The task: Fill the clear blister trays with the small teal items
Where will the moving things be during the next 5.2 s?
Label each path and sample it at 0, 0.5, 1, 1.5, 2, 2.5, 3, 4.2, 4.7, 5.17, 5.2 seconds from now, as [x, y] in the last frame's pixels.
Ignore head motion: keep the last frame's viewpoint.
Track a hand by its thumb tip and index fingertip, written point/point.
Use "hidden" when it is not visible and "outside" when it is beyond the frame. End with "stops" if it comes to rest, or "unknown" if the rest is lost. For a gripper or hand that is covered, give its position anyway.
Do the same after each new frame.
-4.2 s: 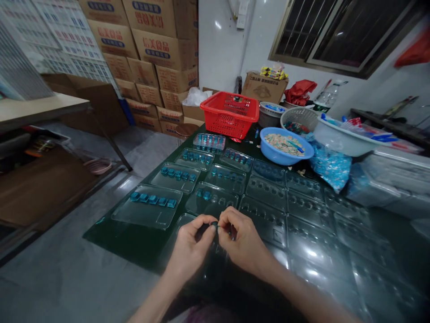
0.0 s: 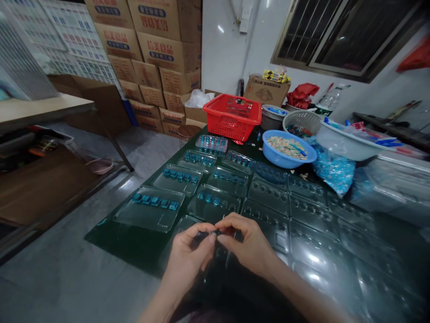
small teal plastic piece: [216, 232] [218, 236] [219, 234] [220, 241] [216, 242] [220, 236] [218, 238] [223, 218] [225, 203] stops
handful of teal plastic pieces: hidden hidden hidden hidden hidden hidden hidden [195, 224] [186, 234] stops
left hand: [215, 234]/[216, 231] [217, 239]/[217, 236] [214, 236]/[217, 231] [217, 252]/[214, 246] [215, 240]/[209, 246] [217, 239]/[213, 247] [214, 226]/[214, 235] [211, 216]/[211, 213] [195, 216]/[199, 214] stops
right hand: [224, 236]/[217, 231] [226, 236]/[223, 245] [227, 237]/[227, 242] [228, 245]/[226, 245] [223, 244]/[225, 235] [224, 238]/[228, 232] [225, 245]/[215, 234] [227, 221]/[226, 216] [225, 205]/[226, 203] [225, 203]/[223, 198] [225, 203]/[223, 198]

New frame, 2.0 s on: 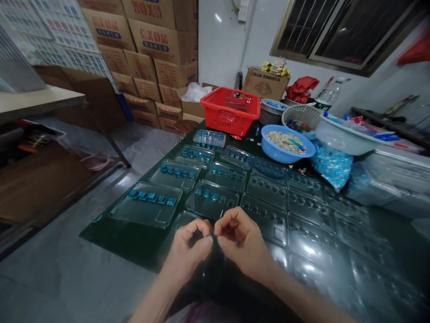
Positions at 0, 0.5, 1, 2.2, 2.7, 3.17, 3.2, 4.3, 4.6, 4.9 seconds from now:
small teal plastic piece: [214, 238] [218, 231] [215, 233] [221, 214] [223, 199] stops
handful of teal plastic pieces: hidden hidden hidden [193, 219] [184, 230] [184, 230] [184, 230] [184, 227] [192, 223] [193, 233]
left hand: [213, 235]/[207, 242] [215, 234]/[211, 243] [212, 222]/[212, 231] [209, 212]/[209, 209] [193, 212]/[197, 210] [194, 212]/[197, 211] [194, 212]/[197, 211] [187, 209]/[196, 207] [191, 210]/[202, 203] [195, 215]/[205, 213]
right hand: [221, 240]/[223, 231] [222, 233]/[226, 227] [223, 240]/[213, 229] [225, 216]/[224, 211] [223, 200]/[224, 198] [223, 198]/[221, 194] [223, 198]/[221, 194] [224, 195]/[221, 194] [221, 198]/[220, 201] [218, 211]/[211, 200]

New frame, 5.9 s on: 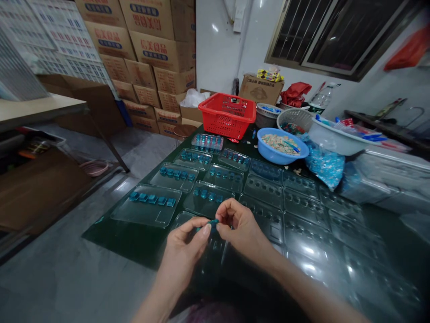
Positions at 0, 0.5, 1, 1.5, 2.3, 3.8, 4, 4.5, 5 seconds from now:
small teal plastic piece: [214, 223] [218, 229] [220, 227] [222, 231] [229, 200] stops
small teal plastic piece: hidden hidden hidden hidden hidden [199, 224] [186, 224] [180, 231] [181, 230]
left hand: [208, 227]/[209, 223] [213, 228]/[212, 230] [215, 222]/[216, 228] [218, 218]/[220, 217] [200, 218]/[204, 213] [160, 257]/[167, 250] [154, 256]/[159, 250] [157, 254]/[165, 250] [161, 251]/[167, 248]
right hand: [220, 227]/[219, 218] [223, 235]/[221, 228] [225, 235]/[222, 227] [231, 233]/[224, 229] [227, 201]/[227, 203] [199, 230]/[193, 225] [187, 226]/[182, 221] [179, 231]/[181, 230] [179, 228]/[186, 229]

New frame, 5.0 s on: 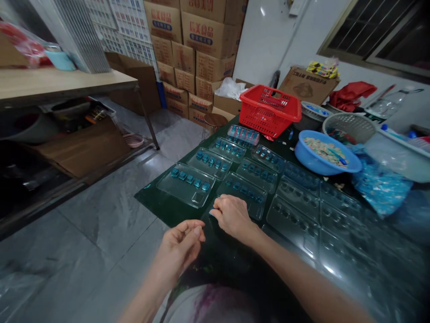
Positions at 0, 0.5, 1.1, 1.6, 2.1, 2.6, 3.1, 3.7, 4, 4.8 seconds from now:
small teal plastic piece: hidden hidden [214, 229] [219, 235] [222, 242] [229, 243] [230, 229] [223, 218] stops
right hand: [213, 210]/[218, 212] [210, 234]/[211, 233] [220, 233]/[222, 242] [227, 237]/[229, 250] [229, 242]/[230, 248] [237, 250]/[228, 245] [235, 234]/[230, 230] [221, 220]/[223, 221] [223, 222]/[223, 219] [223, 219]/[230, 220]

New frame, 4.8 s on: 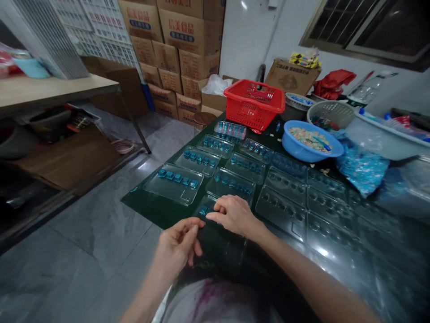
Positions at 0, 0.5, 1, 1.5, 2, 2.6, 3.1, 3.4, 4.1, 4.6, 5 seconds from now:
small teal plastic piece: hidden [180, 241] [201, 242] [212, 237] [216, 242] [216, 214] stops
left hand: [200, 227]/[204, 224] [192, 219]/[194, 208] [205, 214]/[211, 208] [211, 229]/[217, 233] [214, 232]/[221, 243] [197, 230]/[198, 233] [192, 220]/[192, 208] [215, 221]/[220, 214] [225, 216]/[228, 216] [220, 217]/[223, 215] [211, 223]/[224, 214]
right hand: [210, 214]/[218, 214] [212, 214]/[212, 217] [207, 244]/[205, 250] [218, 243]/[216, 238] [222, 249]/[216, 244] [219, 216]/[219, 217] [244, 213]/[243, 196] [291, 247]/[285, 234] outside/[419, 307] outside outside/[421, 318]

